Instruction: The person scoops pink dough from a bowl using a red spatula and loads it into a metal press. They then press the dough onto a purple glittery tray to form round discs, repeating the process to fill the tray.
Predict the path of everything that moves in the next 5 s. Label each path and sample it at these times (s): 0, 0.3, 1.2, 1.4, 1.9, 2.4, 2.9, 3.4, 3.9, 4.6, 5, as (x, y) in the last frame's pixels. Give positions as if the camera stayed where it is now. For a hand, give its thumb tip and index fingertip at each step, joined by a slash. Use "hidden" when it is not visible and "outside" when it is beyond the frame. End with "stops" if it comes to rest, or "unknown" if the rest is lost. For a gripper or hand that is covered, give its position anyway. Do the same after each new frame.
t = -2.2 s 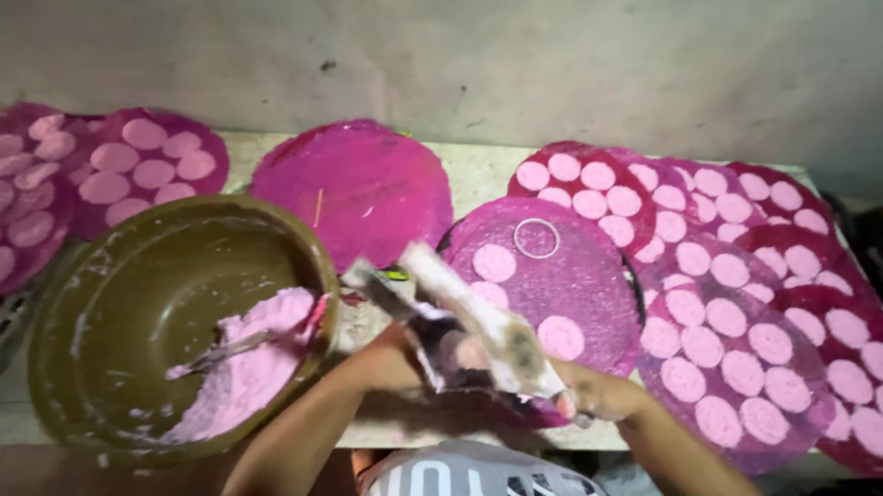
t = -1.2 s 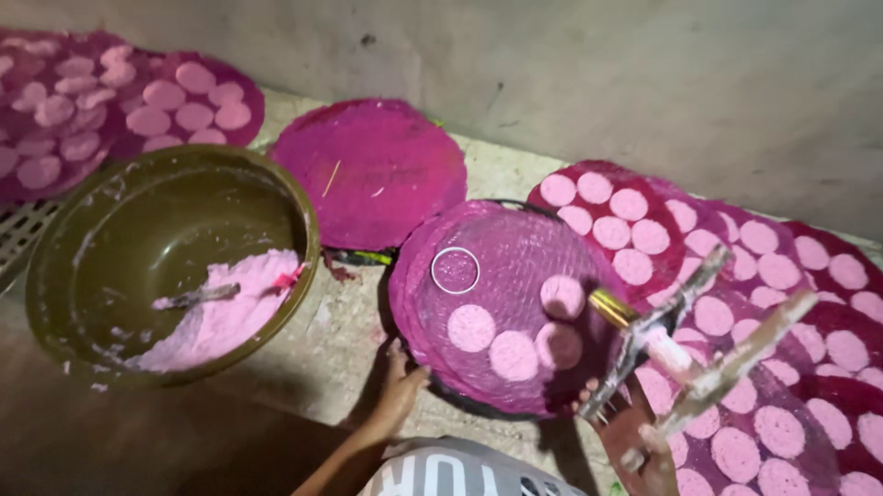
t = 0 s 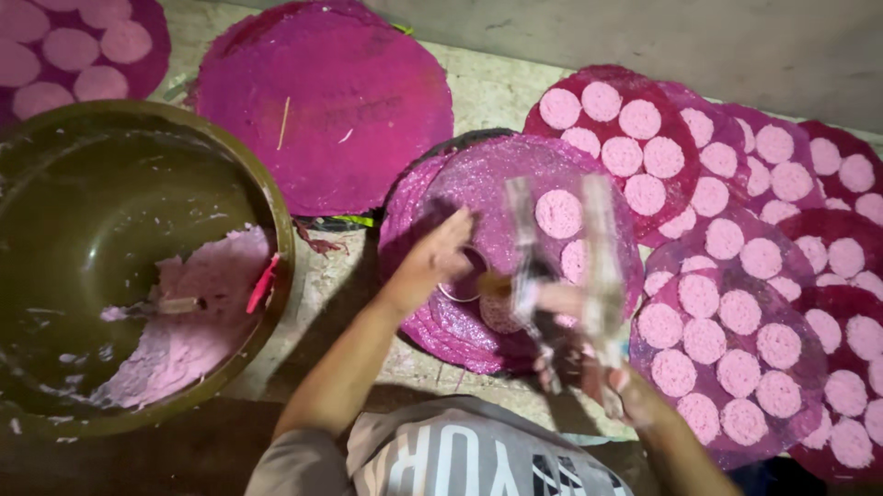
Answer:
metal dough press: (563, 296) (518, 315) (489, 255) (506, 247) (484, 249) (499, 238) (564, 230) (627, 239) (514, 229) (484, 196) (474, 177)
white ring mold: (464, 277) (462, 271) (462, 271) (462, 271) (462, 271) (462, 271) (464, 270) (452, 214) stops
left hand: (472, 253)/(466, 204) (408, 234)/(472, 192) (367, 182)/(395, 178) (396, 168)/(418, 170) (374, 165)/(397, 169) (393, 152)/(417, 153) (472, 287)/(459, 195) (451, 247)/(442, 169) (411, 144)/(482, 132) (385, 131)/(411, 149) (373, 100)/(399, 126)
right hand: (619, 377)/(555, 339) (590, 327)/(554, 344) (543, 256)/(538, 295) (557, 254)/(566, 284) (530, 254)/(528, 295) (543, 246)/(541, 267) (631, 283)/(557, 262) (689, 297)/(606, 260) (574, 246)/(553, 283) (524, 193)/(541, 233) (508, 189)/(512, 195)

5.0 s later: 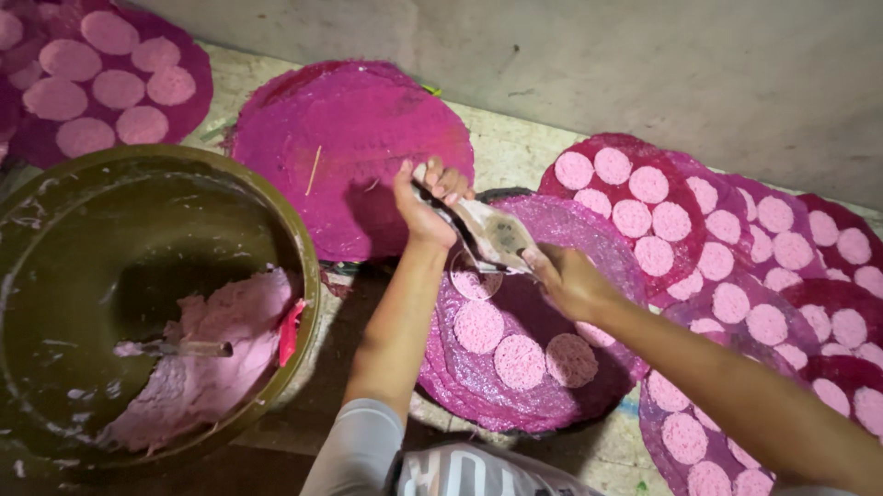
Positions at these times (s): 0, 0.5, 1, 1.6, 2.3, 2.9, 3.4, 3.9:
metal dough press: (497, 237) (501, 237) (484, 249) (704, 354) (618, 435) outside (38, 429) outside
white ring mold: (476, 274) (476, 274) (476, 274) (477, 270) (530, 303) stops
metal dough knife: (174, 349) (174, 349) (174, 349) (174, 349) (174, 349) (174, 349) (146, 347) (121, 346)
left hand: (407, 161)/(429, 185) (420, 168)/(436, 189) (387, 168)/(433, 178) (494, 297)/(469, 232) (574, 458)/(597, 396) outside (19, 482)/(103, 436) (7, 351)/outside
right hand: (529, 251)/(531, 255) (538, 246)/(552, 279) (529, 260)/(512, 274) (708, 421)/(655, 399) outside/(626, 488) outside (194, 299)/(131, 305) (223, 357)/(200, 322)

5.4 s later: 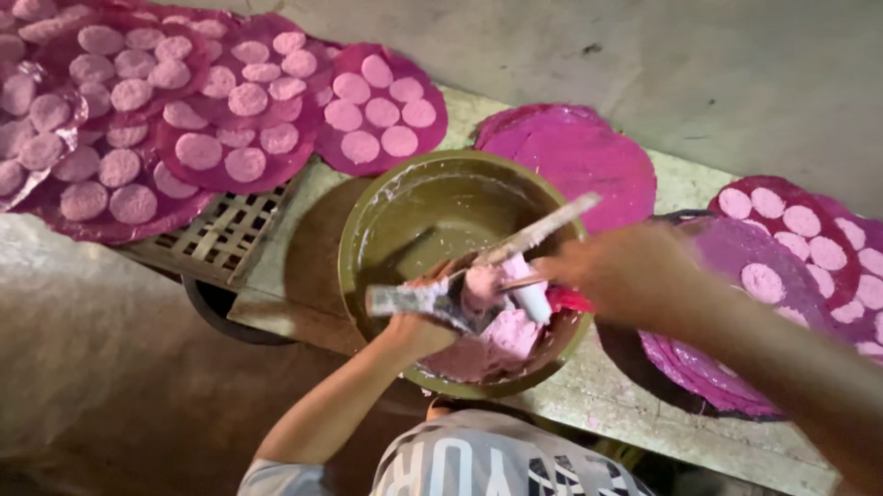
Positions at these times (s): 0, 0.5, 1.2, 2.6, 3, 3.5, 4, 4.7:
metal dough press: (472, 282) (454, 272) (446, 267) (409, 219) (425, 220) (453, 242) (649, 380) (876, 353)
white ring mold: (739, 311) (739, 311) (739, 311) (739, 311) (739, 311) (739, 311) (739, 311) (724, 324)
metal dough knife: (521, 282) (527, 288) (498, 291) (487, 237) (509, 270) (510, 339) stops
left hand: (487, 315)/(479, 259) (469, 291)/(461, 264) (475, 278)/(460, 261) (439, 243)/(425, 216) (419, 216)/(389, 166) (461, 293)/(460, 272) (594, 387)/(603, 351) (780, 356)/(796, 298)
right hand: (576, 281)/(546, 277) (593, 320)/(573, 296) (535, 307)/(519, 285) (522, 288)/(513, 278) (540, 301)/(523, 283) (544, 315)/(549, 262) (759, 440)/(804, 420) outside/(862, 389)

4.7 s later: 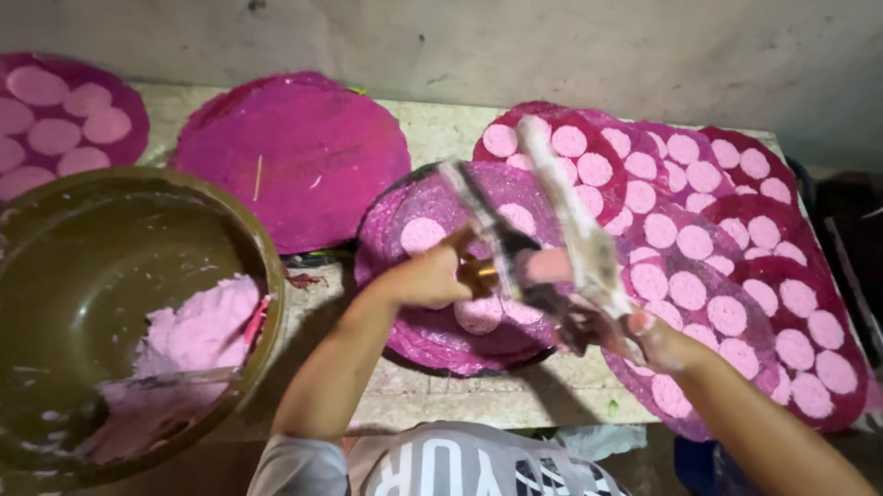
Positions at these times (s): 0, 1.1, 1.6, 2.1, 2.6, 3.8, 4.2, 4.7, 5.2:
metal dough press: (552, 266) (547, 229) (508, 229) (515, 219) (526, 229) (641, 263) (649, 279) (648, 291) (613, 265)
white ring mold: (476, 270) (492, 253) (492, 253) (492, 253) (492, 253) (498, 253) (498, 222) (439, 253) (439, 253)
left hand: (485, 294)/(495, 231) (457, 183)/(469, 160) (412, 170)/(429, 170) (427, 155)/(445, 159) (439, 162)/(454, 163) (505, 285)/(482, 229) (500, 266)/(475, 202) (387, 215)/(390, 199) (407, 306)/(366, 266)
right hand: (647, 321)/(565, 300) (601, 236)/(588, 273) (552, 235)/(560, 262) (555, 237)/(562, 244) (560, 236)/(567, 275) (655, 318)/(613, 287) (663, 335)/(619, 303) (653, 351)/(627, 322) (632, 314)/(592, 287)

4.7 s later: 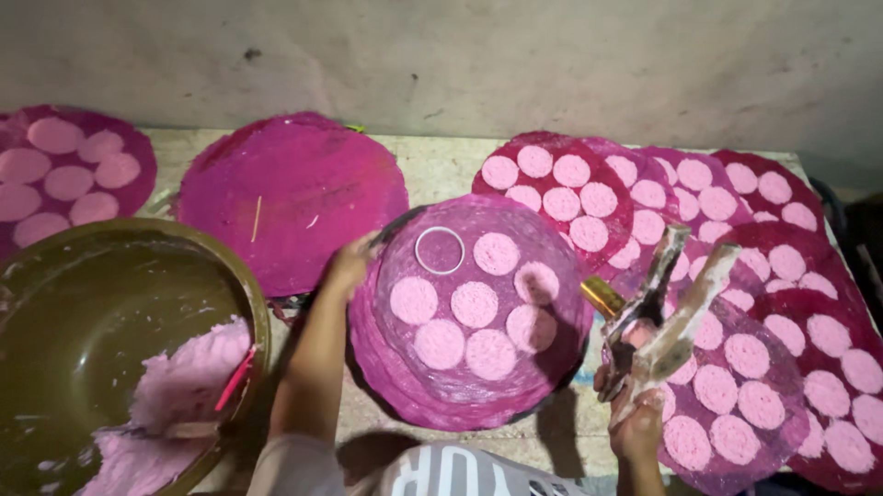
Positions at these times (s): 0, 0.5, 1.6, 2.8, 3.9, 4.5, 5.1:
metal dough press: (648, 331) (605, 307) (450, 280) (436, 278) (460, 250) (569, 283) (607, 295)
white ring mold: (439, 251) (439, 251) (439, 251) (439, 251) (439, 251) (430, 304) (405, 269)
left hand: (376, 249)/(380, 232) (389, 350)/(344, 310) (339, 220)/(367, 232) (346, 228)/(363, 242) (390, 328)/(393, 292) (426, 340)/(414, 264) (412, 302)/(384, 234)
right hand: (654, 399)/(628, 362) (624, 364)/(585, 328) (494, 275)/(503, 315) (469, 273)/(491, 305) (497, 269)/(488, 283) (591, 328)/(549, 329) (614, 348)/(570, 345)

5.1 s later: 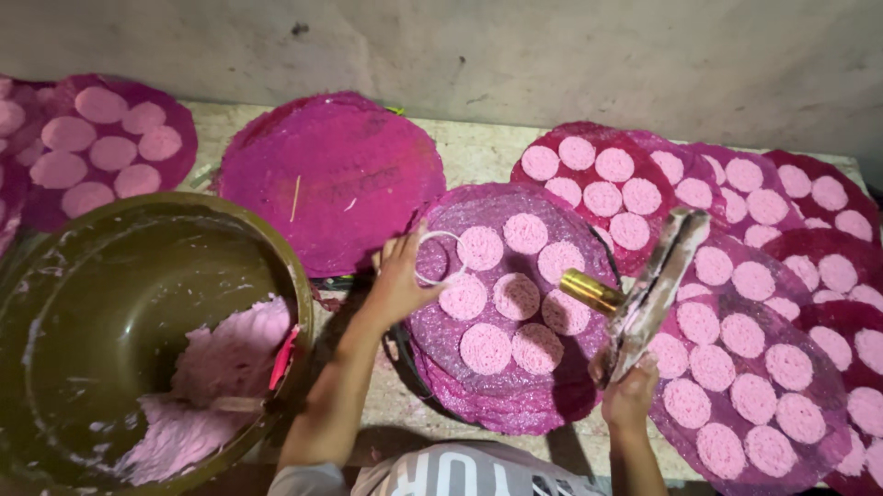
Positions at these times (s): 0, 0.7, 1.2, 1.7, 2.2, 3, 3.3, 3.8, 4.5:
metal dough press: (648, 300) (676, 329) (413, 468) outside (28, 437) outside outside outside outside
white ring mold: (439, 258) (431, 249) (418, 259) stops
metal dough knife: (207, 402) (207, 402) (207, 402) (207, 402) (207, 402) (157, 397) (192, 413) (142, 462) (43, 379)
left hand: (447, 291)/(424, 220) (410, 234)/(397, 211) (509, 449)/(531, 375) (321, 433)/(344, 383) (44, 490)/(86, 469) (13, 414)/outside (21, 408)/(5, 393) (32, 394)/outside (19, 365)/(18, 349)
right hand: (654, 355)/(604, 347) (674, 384)/(627, 370) outside/(508, 446) outside (139, 319)/(120, 330) (216, 436)/(197, 385) (239, 450)/(214, 405) (206, 460)/(203, 426) (161, 395)/(155, 356)

